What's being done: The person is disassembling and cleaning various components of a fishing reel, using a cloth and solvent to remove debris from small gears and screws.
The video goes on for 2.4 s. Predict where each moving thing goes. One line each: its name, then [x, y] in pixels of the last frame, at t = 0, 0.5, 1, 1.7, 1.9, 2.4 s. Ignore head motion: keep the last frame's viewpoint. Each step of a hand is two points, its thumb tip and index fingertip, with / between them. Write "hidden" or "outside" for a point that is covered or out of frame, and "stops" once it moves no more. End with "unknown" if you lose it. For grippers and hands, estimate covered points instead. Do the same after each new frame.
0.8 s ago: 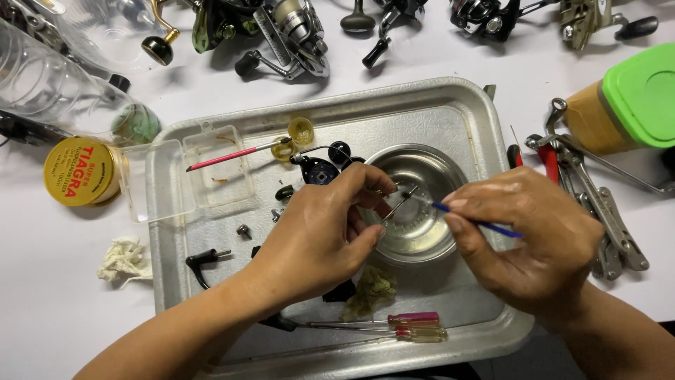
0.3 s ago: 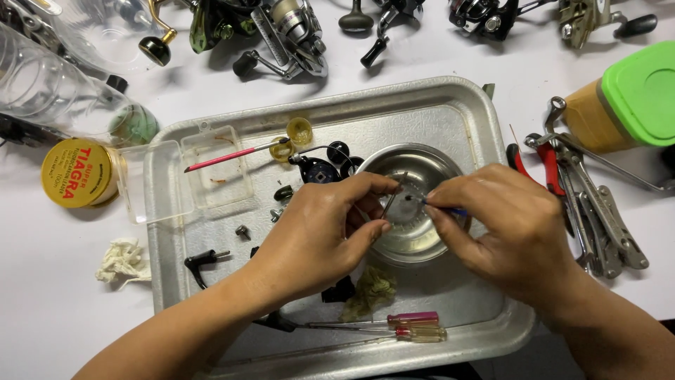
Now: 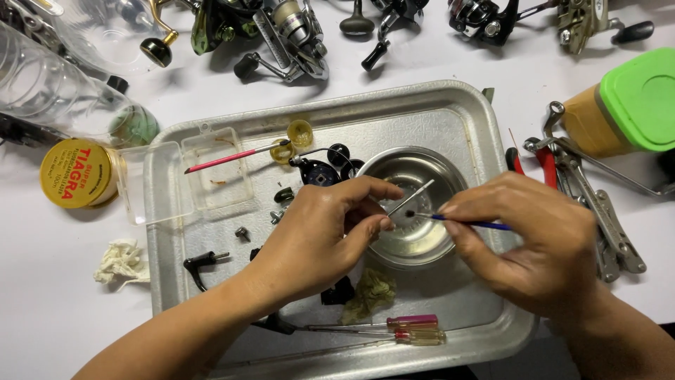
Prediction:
small blue-handled brush: [461, 221] [469, 228] [449, 204] [450, 217] [466, 201] [442, 208]
thin metal reel shaft: [407, 199] [419, 207] [399, 204] [393, 216] [398, 211] [394, 205]
left hand: [387, 222]/[403, 195] [382, 220]/[392, 203] [368, 209]/[379, 194] [373, 214]/[381, 217] [367, 214]/[377, 218] [364, 209]/[375, 207]
right hand: [443, 221]/[449, 217] [454, 225]/[458, 219] [437, 206]/[442, 202] [440, 218]/[442, 211] [454, 199]/[456, 200] [428, 216]/[430, 207]

